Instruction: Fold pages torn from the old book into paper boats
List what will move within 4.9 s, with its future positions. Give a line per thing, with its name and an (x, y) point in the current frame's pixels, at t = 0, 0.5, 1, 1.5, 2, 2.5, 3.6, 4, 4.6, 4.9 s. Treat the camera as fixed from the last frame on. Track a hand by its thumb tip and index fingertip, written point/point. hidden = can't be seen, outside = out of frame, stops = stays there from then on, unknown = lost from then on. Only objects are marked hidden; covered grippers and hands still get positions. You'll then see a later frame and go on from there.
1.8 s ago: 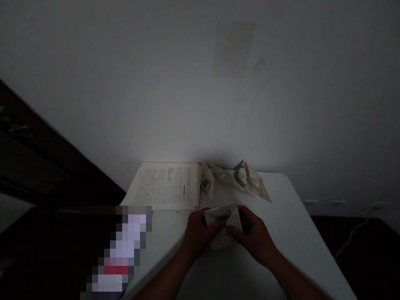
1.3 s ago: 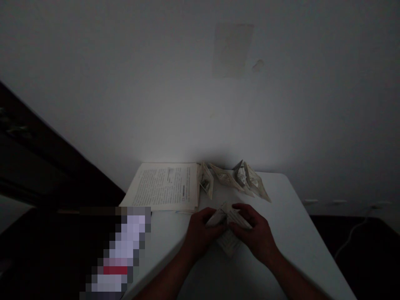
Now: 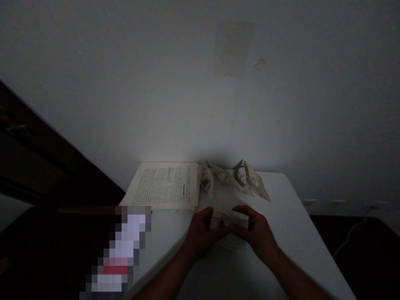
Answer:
partly folded book page: (229, 227) (230, 228) (229, 228) (227, 229) (228, 231) (227, 234) (229, 249) (229, 249) (225, 246) (227, 250)
left hand: (230, 231)/(225, 220) (230, 234)/(226, 220) (231, 234)/(227, 222) (229, 233)/(223, 223) (229, 236)/(222, 224) (229, 238)/(222, 224) (226, 254)/(226, 222) (228, 251)/(224, 222) stops
right hand: (230, 227)/(233, 213) (232, 229)/(233, 214) (232, 230)/(231, 231) (231, 230)/(233, 231) (235, 227)/(236, 235) (239, 225)/(238, 237) (244, 233)/(243, 241) (248, 240)/(245, 242) (239, 246)/(236, 249) (238, 248)/(231, 249)

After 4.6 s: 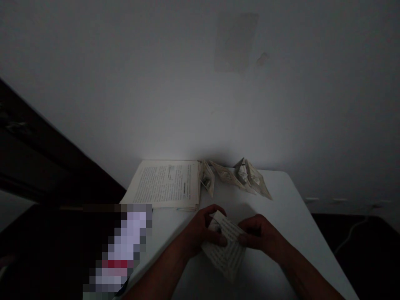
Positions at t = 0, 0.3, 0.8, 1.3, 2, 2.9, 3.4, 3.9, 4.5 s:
partly folded book page: (226, 244) (228, 248) (227, 245) (233, 231) (236, 229) (242, 227) (242, 234) (243, 262) (238, 228)
left hand: (229, 250)/(225, 220) (230, 251)/(226, 221) (231, 252)/(224, 221) (229, 234)/(225, 215) (232, 233)/(234, 232) (230, 233)/(227, 240) (221, 227)/(224, 235) (231, 241)/(239, 242) (227, 234)/(225, 214)
right hand: (240, 244)/(237, 247) (239, 245)/(232, 247) (234, 246)/(230, 249) (236, 231)/(233, 230) (235, 230)/(233, 230) (242, 226)/(236, 221) (262, 219)/(240, 210) (245, 240)/(240, 228) (244, 218)/(242, 202)

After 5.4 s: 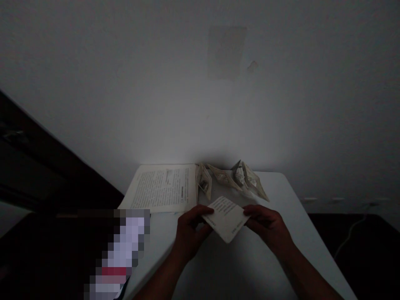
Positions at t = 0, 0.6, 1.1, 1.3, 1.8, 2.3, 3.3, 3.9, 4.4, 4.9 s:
partly folded book page: (226, 218) (228, 212) (226, 212) (227, 212) (226, 211) (228, 216) (232, 227) (229, 224) (228, 223) (227, 221)
left hand: (213, 224)/(212, 214) (213, 221)/(213, 226) (210, 216)/(211, 224) (211, 216)/(211, 225) (212, 217)/(210, 227) (217, 222)/(213, 233) (223, 222)/(222, 234) (220, 220)/(221, 229) (219, 219)/(221, 227) (217, 216)/(219, 225)
right hand: (245, 223)/(246, 215) (250, 217)/(248, 220) (244, 219)/(245, 219) (244, 218)/(246, 223) (243, 215)/(248, 214) (237, 216)/(240, 218) (234, 225)/(235, 210) (233, 225)/(235, 233) (233, 226)/(233, 233) (232, 227)/(230, 234)

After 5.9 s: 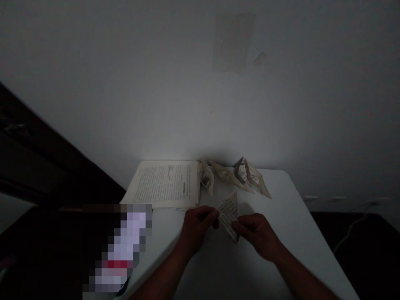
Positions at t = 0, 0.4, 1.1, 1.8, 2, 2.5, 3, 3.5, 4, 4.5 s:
partly folded book page: (229, 215) (227, 211) (223, 207) (235, 223) (235, 228) (236, 231) (233, 240) (229, 252) (226, 250) (227, 244)
left hand: (218, 211)/(219, 220) (216, 210)/(217, 221) (212, 207)/(214, 215) (224, 219)/(224, 234) (225, 220)/(224, 238) (227, 225)/(225, 239) (232, 230)/(229, 240) (235, 234)/(230, 242) (233, 230)/(227, 238) (232, 225)/(227, 235)
right hand: (234, 225)/(237, 241) (232, 226)/(233, 244) (229, 231)/(233, 247) (237, 220)/(241, 236) (238, 217)/(242, 232) (241, 213)/(241, 224) (238, 217)/(238, 225) (234, 224)/(237, 233) (232, 225)/(235, 232) (233, 220)/(235, 230)

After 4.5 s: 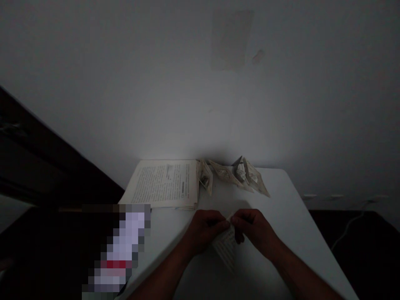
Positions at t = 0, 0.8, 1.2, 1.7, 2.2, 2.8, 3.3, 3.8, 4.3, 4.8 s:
partly folded book page: (226, 243) (228, 237) (227, 235) (228, 234) (227, 229) (227, 225) (228, 227) (225, 221) stops
left hand: (231, 224)/(226, 234) (228, 221)/(220, 235) (229, 221)/(215, 234) (227, 220)/(216, 235) (226, 218)/(220, 236) (223, 216)/(220, 233) (224, 218)/(225, 237) (218, 213)/(213, 220) (214, 217)/(215, 213) (213, 221)/(220, 212)
right hand: (232, 219)/(234, 230) (232, 222)/(238, 232) (232, 220)/(237, 231) (232, 217)/(239, 229) (232, 220)/(239, 232) (232, 222)/(239, 236) (232, 219)/(237, 232) (234, 216)/(235, 220) (229, 215)/(224, 213) (229, 225)/(225, 213)

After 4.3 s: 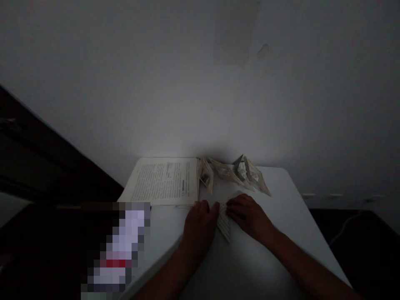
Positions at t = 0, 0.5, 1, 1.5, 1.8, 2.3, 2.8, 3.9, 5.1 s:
partly folded book page: (223, 220) (223, 220) (223, 221) (222, 220) (222, 220) (221, 221) (220, 222) (222, 219) (230, 228)
left hand: (214, 214)/(216, 211) (213, 219)/(221, 210) (224, 235)/(221, 210) (213, 217)/(216, 212) (210, 215)/(216, 213) (216, 220)/(218, 212) (214, 221)/(219, 210) (208, 213)/(216, 208) (221, 224)/(217, 225)
right hand: (229, 213)/(224, 211) (230, 223)/(225, 211) (230, 239)/(228, 209) (232, 241)/(228, 208) (230, 243)/(228, 199) (227, 243)/(229, 204) (229, 226)/(226, 213) (229, 235)/(225, 216) (238, 239)/(229, 240)

